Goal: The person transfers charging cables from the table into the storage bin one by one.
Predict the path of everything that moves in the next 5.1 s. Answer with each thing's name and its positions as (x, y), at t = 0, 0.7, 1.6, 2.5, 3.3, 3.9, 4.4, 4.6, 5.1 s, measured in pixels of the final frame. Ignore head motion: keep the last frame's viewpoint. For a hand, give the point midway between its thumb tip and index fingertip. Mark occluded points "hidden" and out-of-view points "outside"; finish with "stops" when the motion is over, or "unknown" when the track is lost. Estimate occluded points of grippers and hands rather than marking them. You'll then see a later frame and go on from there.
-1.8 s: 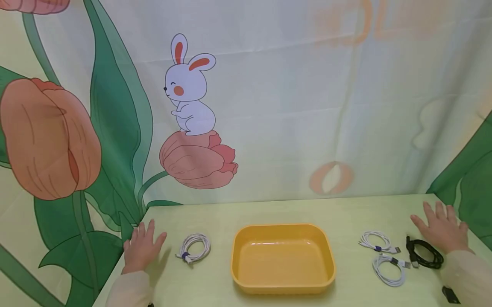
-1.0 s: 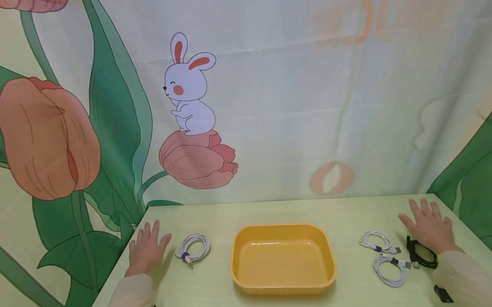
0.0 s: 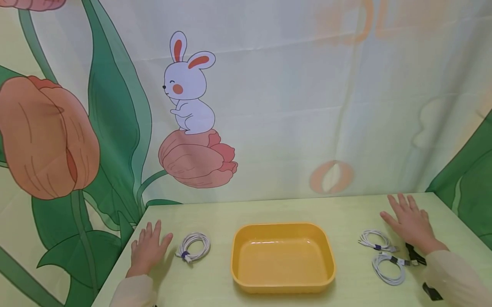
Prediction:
right hand: (365, 198) (356, 200) (345, 204) (335, 207) (326, 214) (321, 219) (318, 222) (317, 224) (315, 227)

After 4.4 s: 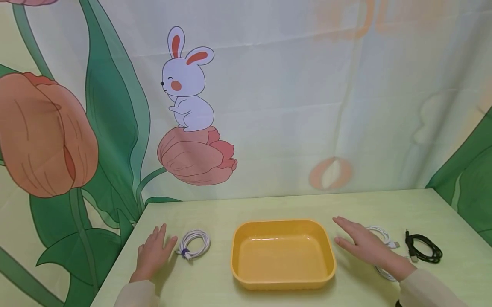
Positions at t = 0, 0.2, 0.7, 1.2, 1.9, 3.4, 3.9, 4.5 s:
right hand: (318, 219) (317, 221) (315, 224) (314, 226) stops

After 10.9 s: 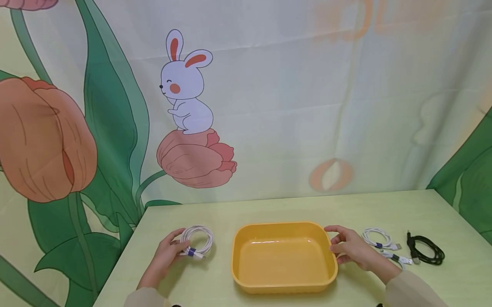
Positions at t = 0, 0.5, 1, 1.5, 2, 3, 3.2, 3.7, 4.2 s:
coiled white charging cable with blue strap: (196, 241) (202, 237) (210, 234) (216, 233) (223, 233) (233, 237) (234, 238) (240, 239) (245, 240)
left hand: (189, 225) (194, 222) (202, 219) (206, 218) (213, 219) (221, 220) (224, 221) (229, 221) (234, 220)

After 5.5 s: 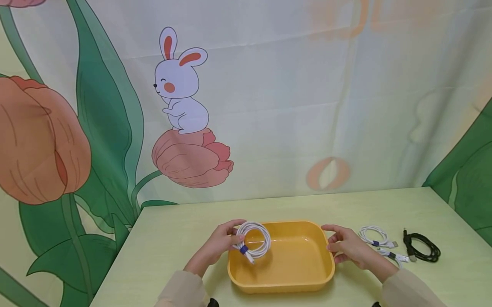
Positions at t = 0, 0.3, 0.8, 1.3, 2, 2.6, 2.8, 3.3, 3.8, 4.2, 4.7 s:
coiled white charging cable with blue strap: (252, 240) (255, 242) (257, 243) (259, 244) (260, 245) (259, 247) stops
left hand: (241, 220) (243, 220) (246, 222) (249, 223) stops

